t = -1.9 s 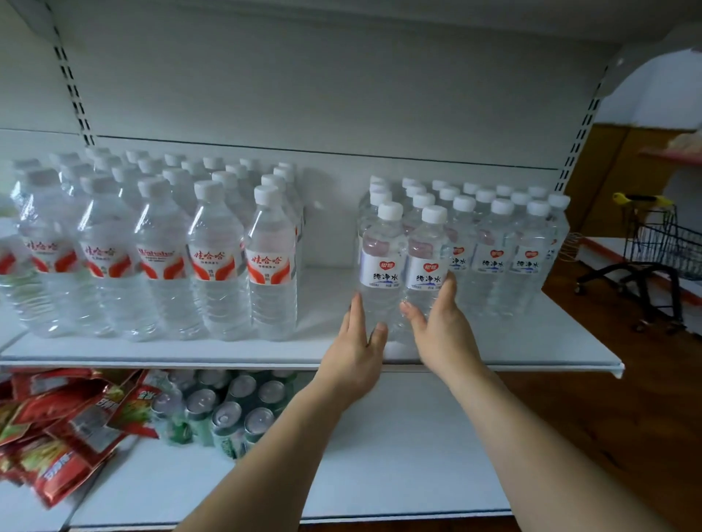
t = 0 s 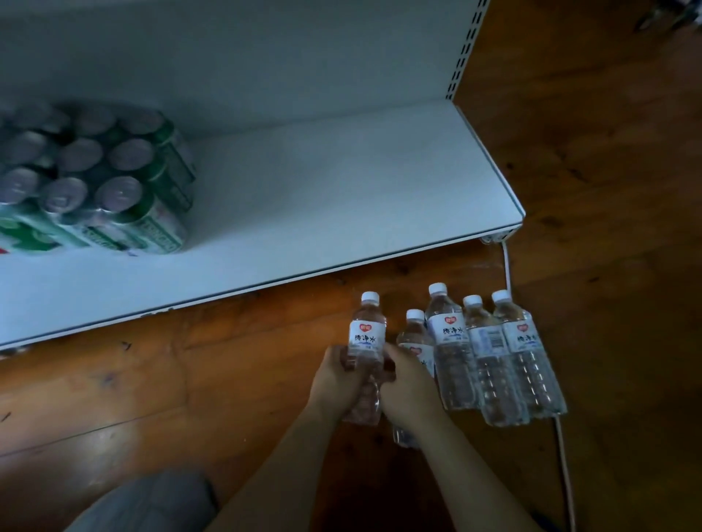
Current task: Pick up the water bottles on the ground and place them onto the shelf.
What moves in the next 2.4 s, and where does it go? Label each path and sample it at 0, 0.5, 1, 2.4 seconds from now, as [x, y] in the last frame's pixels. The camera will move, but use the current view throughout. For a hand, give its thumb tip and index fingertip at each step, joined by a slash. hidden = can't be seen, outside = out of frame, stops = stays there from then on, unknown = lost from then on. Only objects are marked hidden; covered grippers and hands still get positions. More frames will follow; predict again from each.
clear water bottle with white heart-logo label: [365, 356] [388, 295] outside outside
left hand: [373, 358]/[361, 350] [398, 312]/[381, 270] outside outside

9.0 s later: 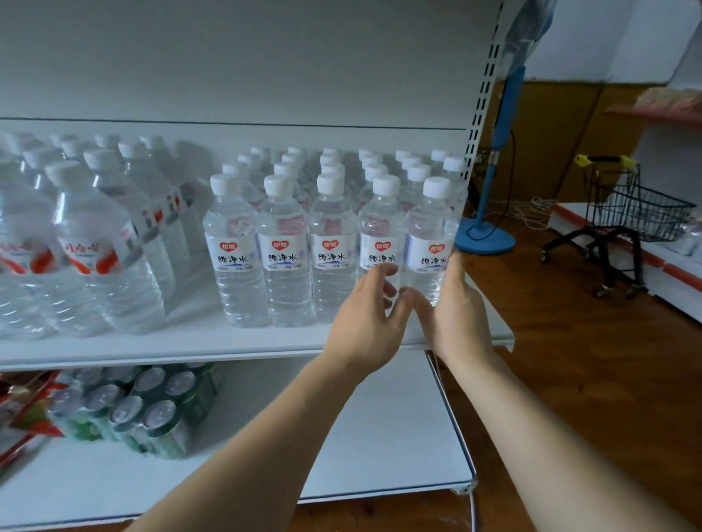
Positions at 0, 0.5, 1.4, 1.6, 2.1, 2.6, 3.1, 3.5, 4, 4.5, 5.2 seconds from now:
clear water bottle with white heart-logo label: [432, 261] [424, 242] stops
clear water bottle with white heart-logo label: outside outside outside outside outside outside [474, 368] [512, 276] [477, 246] [458, 227] [460, 224]
left hand: [411, 289]/[399, 268] [415, 315]/[405, 288] outside outside outside [434, 518]/[419, 499] [489, 346]/[474, 323] [481, 257]/[467, 245] [455, 276]/[448, 245] [434, 290]/[436, 250] [446, 304]/[442, 263]

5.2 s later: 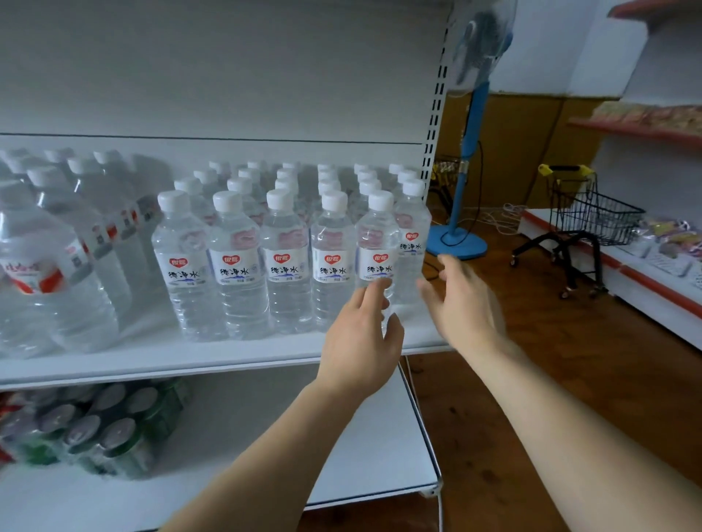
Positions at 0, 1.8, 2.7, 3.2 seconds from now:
clear water bottle with white heart-logo label: hidden outside [455, 381] [446, 269]
left hand: [394, 313]/[390, 274] outside [487, 384]/[457, 340] [427, 272]/[394, 236]
right hand: [421, 277]/[442, 251] outside [433, 419]/[481, 377] [419, 301]/[459, 274]

